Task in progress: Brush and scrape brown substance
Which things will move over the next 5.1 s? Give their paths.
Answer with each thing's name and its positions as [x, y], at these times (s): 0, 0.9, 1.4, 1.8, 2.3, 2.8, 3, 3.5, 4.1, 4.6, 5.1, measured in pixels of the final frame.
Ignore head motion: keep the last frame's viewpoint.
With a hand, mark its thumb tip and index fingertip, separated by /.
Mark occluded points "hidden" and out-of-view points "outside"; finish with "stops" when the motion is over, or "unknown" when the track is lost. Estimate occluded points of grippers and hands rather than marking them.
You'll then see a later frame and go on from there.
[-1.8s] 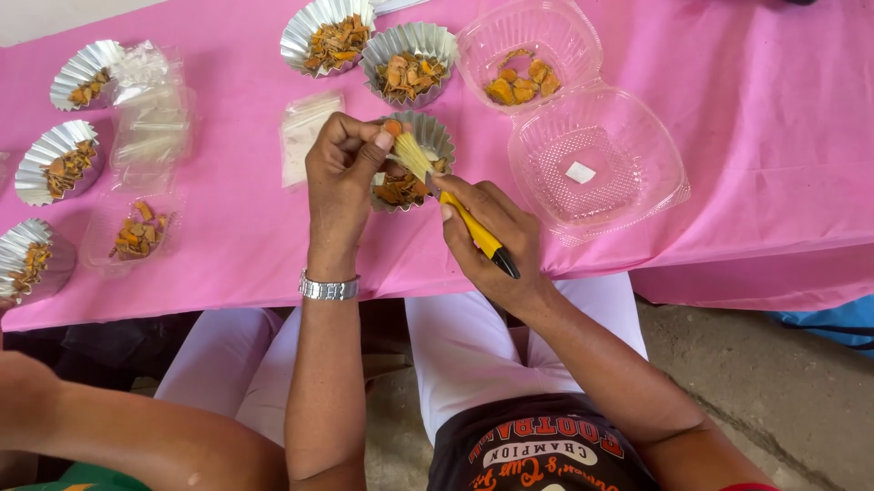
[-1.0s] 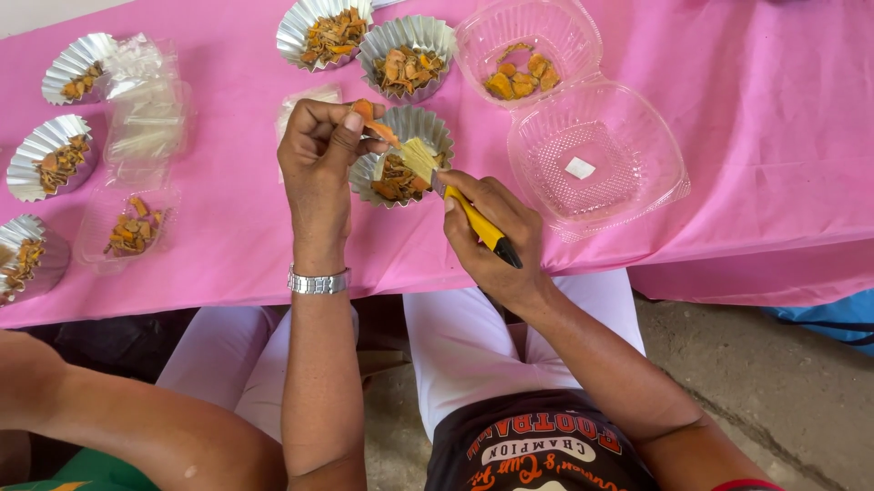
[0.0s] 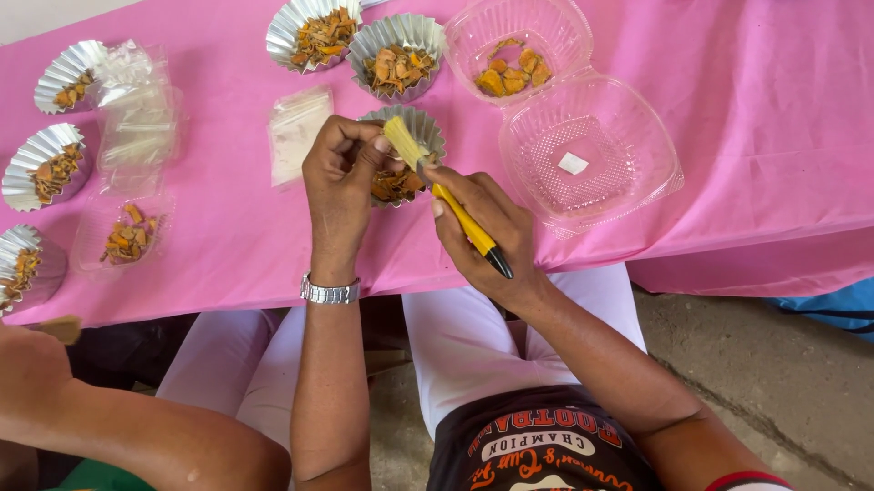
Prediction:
yellow-handled paintbrush: [442, 194] [451, 186] [452, 188] [456, 194] [433, 218] [438, 202] [435, 220] [451, 190] [502, 186] [515, 182] [509, 182]
long orange turmeric slice: [392, 145] [423, 183] [420, 192] [392, 154] [382, 137] [386, 132] [377, 139] [372, 151] [497, 49] hidden hidden
left hand: [381, 133]/[380, 141] [410, 182]/[412, 173] [402, 184]/[414, 206] [375, 178]/[386, 204] [359, 170]/[375, 182] [363, 174]/[374, 191] [361, 171]/[370, 186] [358, 176]/[366, 191] [449, 48]/[461, 61] [511, 43]/[484, 35] [394, 98]/[408, 110]
right hand: [437, 201]/[425, 171] [438, 194]/[431, 182] [443, 196]/[433, 188] [444, 204]/[435, 184] [430, 222]/[415, 198] [435, 213]/[424, 183] [429, 227]/[416, 205] [450, 199]/[440, 169] [501, 207]/[505, 176] [513, 205]/[522, 172] [504, 205]/[513, 169]

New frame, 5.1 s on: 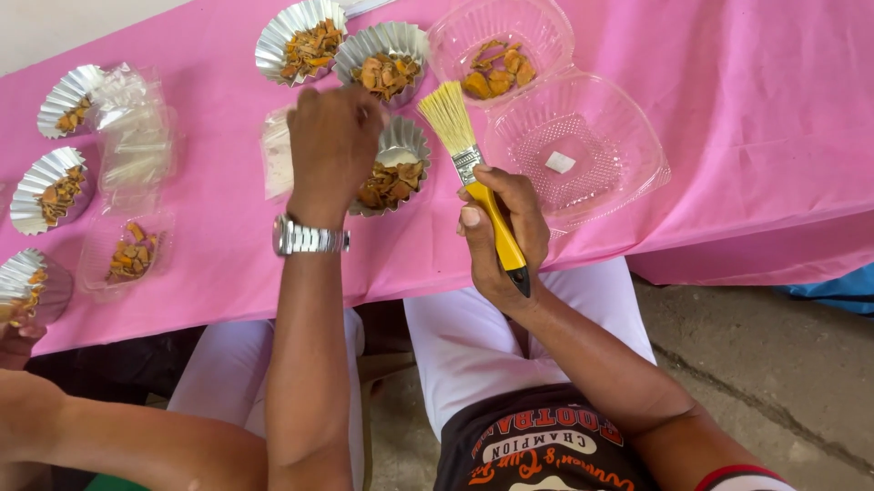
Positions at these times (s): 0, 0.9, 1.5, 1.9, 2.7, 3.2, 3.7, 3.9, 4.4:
yellow-handled paintbrush: [478, 188] [440, 194] [419, 219] [428, 184] [349, 144] [353, 149] stops
small orange turmeric piece: hidden [360, 139] [369, 144] [366, 158] [331, 172] stops
left hand: [370, 110]/[385, 120] [352, 151]/[358, 150] [360, 156]/[366, 143] [356, 170]/[361, 152] [325, 185]/[323, 178] stops
right hand: [474, 211]/[481, 175] [438, 207]/[436, 173] [413, 220]/[401, 196] [423, 193]/[412, 163] [339, 160]/[330, 155] [340, 166]/[336, 158] [342, 165]/[336, 162] [335, 170]/[336, 164] [334, 167]/[336, 164]

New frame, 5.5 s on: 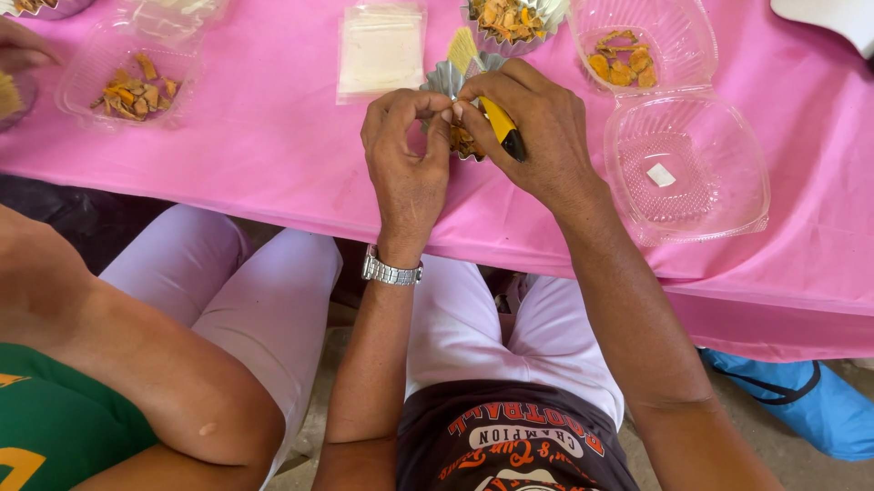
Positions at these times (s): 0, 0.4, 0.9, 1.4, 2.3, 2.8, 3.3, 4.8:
yellow-handled paintbrush: [485, 95] [484, 96] [484, 97] [502, 91] [490, 96] [494, 94] [490, 96] [483, 100]
right hand: [463, 101]/[464, 102] [477, 104]/[463, 97] [463, 103]/[464, 102] [482, 86]/[483, 95] [481, 107]/[466, 95] [486, 101]/[474, 95] [483, 103]/[472, 97] [468, 108]/[465, 104]

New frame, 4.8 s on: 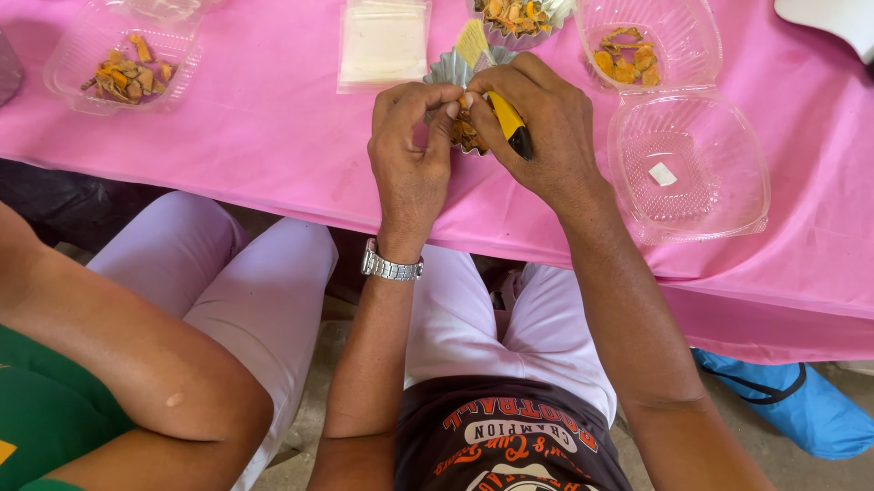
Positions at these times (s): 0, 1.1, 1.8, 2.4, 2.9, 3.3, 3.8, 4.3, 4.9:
left hand: [449, 108]/[459, 92] [449, 103]/[447, 86] [443, 102]/[445, 91] [451, 107]/[450, 90] [456, 107]/[455, 99] [459, 107]/[458, 102] [459, 108]/[458, 102] [457, 109]/[456, 101] [439, 110]/[440, 102]

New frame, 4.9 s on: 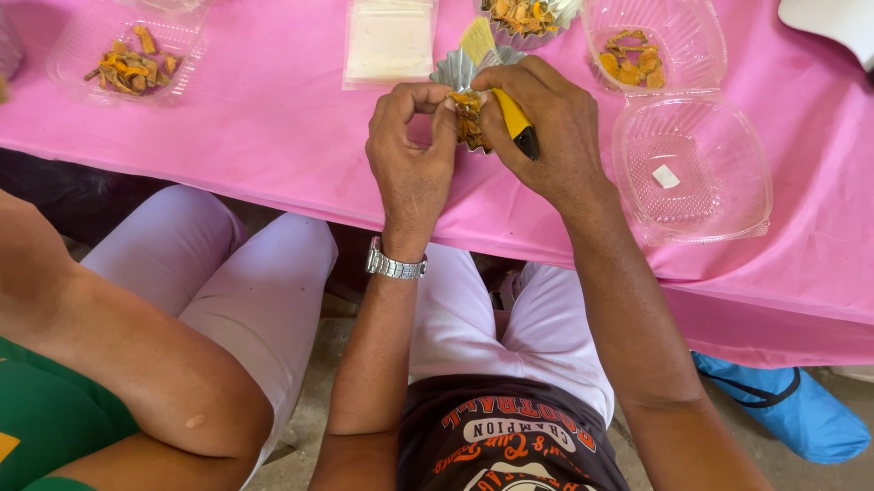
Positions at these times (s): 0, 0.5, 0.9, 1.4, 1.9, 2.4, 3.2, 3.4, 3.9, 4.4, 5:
yellow-handled paintbrush: [497, 90] [495, 85] [489, 90] [512, 82] [523, 157] [508, 165] [513, 163] [512, 165] [514, 161] [508, 165] [517, 118]
small orange turmeric piece: [463, 98] [458, 100] [461, 101] [456, 98] [453, 98] [446, 96] [449, 96] [444, 96] [447, 96] [445, 97] [477, 108]
left hand: [446, 107]/[447, 99] [449, 108]/[447, 105] [447, 110]/[447, 109] [442, 104]/[444, 103] [445, 105]/[438, 104] [442, 107]/[434, 108] [437, 112]/[438, 102] [435, 106]/[436, 103] [437, 107]/[437, 102] [439, 106]/[439, 105] [463, 109]/[465, 98]
right hand: [495, 103]/[477, 83] [470, 102]/[472, 92] [470, 110]/[468, 97] [490, 84]/[485, 80] [513, 167]/[501, 153] [503, 173]/[488, 166] [504, 164]/[490, 157] [509, 168]/[493, 166] [504, 161]/[491, 150] [501, 167]/[487, 159] [496, 120]/[494, 105]

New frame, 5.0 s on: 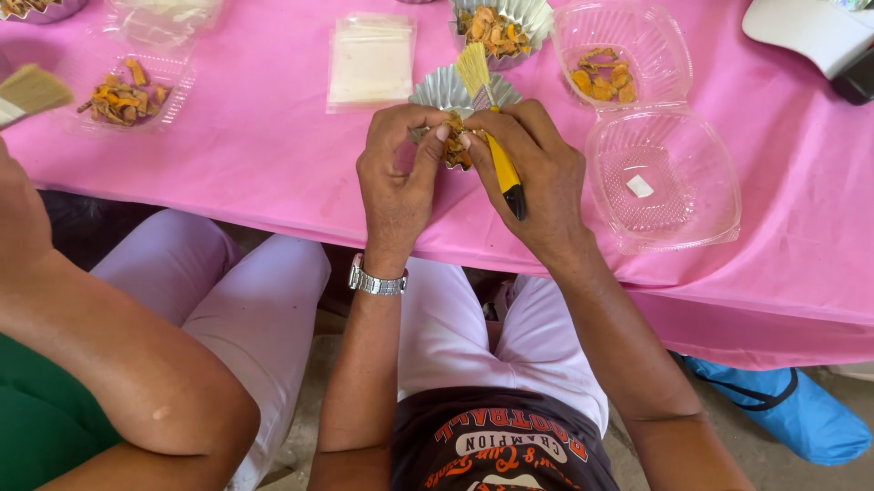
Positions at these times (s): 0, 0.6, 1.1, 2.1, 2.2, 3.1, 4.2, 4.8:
yellow-handled paintbrush: [493, 132] [489, 123] [477, 167] [535, 168] [545, 177] [561, 194] [580, 191] [577, 193]
small orange turmeric piece: [455, 124] [445, 124] [422, 115] [448, 110] [456, 118] hidden hidden hidden
left hand: [442, 125]/[443, 115] [425, 121]/[432, 140] [419, 118]/[423, 135] [437, 120]/[440, 117] [443, 124]/[450, 123] [582, 45]/[574, 58] [480, 141]/[486, 139] [462, 128]/[462, 130]
right hand: [473, 134]/[471, 121] [467, 134]/[464, 120] [468, 169]/[462, 142] [526, 169]/[522, 140] [531, 176]/[531, 149] [552, 194]/[557, 169] [567, 188]/[579, 164] [564, 188]/[576, 162]

